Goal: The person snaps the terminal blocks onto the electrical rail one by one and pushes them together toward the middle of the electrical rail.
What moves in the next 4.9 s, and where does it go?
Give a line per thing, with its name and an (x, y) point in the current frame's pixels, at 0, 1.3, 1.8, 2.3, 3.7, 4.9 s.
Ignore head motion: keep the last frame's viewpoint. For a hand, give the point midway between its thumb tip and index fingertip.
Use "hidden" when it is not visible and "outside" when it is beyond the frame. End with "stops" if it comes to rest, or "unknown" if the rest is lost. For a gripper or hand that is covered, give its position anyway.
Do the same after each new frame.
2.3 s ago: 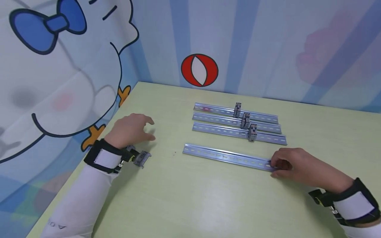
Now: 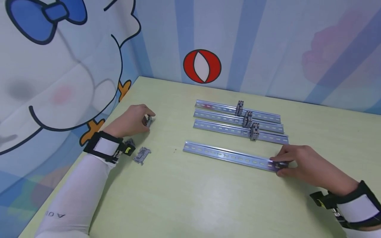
grey terminal block: (148, 120) (187, 145) (187, 142) (188, 142) (215, 148) (247, 155)
left hand: (155, 123) (188, 145) (188, 143) (189, 144) (214, 150) (244, 156)

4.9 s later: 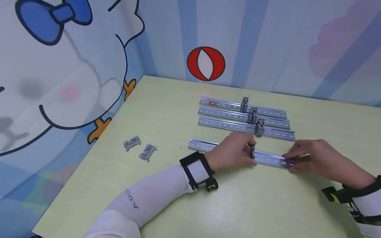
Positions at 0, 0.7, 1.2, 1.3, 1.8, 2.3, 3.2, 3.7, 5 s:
grey terminal block: (148, 153) (148, 153) (148, 153) (148, 153) (157, 147) (159, 138) (170, 139) (186, 141) (194, 138)
left hand: (250, 153) (235, 149) (171, 146) (161, 149) (160, 148) (165, 139) (176, 140) (190, 141) (197, 138)

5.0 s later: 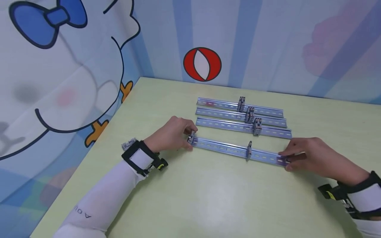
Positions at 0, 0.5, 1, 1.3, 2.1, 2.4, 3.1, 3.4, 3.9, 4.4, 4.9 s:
grey terminal block: (192, 138) (192, 138) (190, 140) (192, 139) (197, 140) (210, 146) (235, 149) (247, 152) stops
left hand: (195, 139) (195, 141) (194, 139) (193, 139) (198, 141) (209, 147) (231, 149) (242, 151) (246, 150) (232, 145) (173, 134)

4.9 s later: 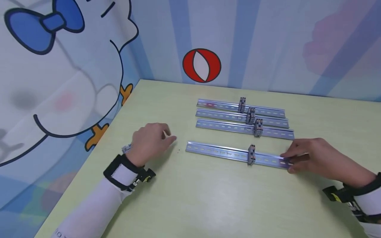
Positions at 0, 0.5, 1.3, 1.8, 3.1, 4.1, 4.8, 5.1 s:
grey terminal block: (126, 148) (133, 140) (143, 128) (145, 128) (190, 146) stops
left hand: (173, 136) (139, 142) (151, 131) (152, 135) (190, 143) stops

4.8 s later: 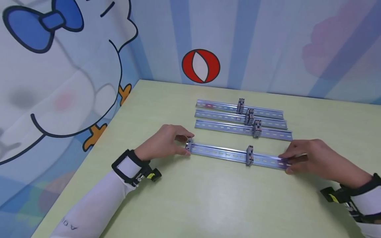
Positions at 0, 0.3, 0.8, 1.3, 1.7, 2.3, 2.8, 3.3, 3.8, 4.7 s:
grey terminal block: (189, 144) (190, 144) (197, 145) (204, 147) (207, 147) (212, 148) (218, 149) (238, 152) (246, 154) (246, 155)
left hand: (192, 143) (192, 143) (198, 144) (205, 145) (208, 147) (211, 147) (217, 148) (235, 151) (243, 153) (222, 146)
right hand: (275, 162) (275, 162) (275, 162) (275, 162) (276, 163) (278, 169) (275, 170) (275, 170) (274, 171) (276, 167)

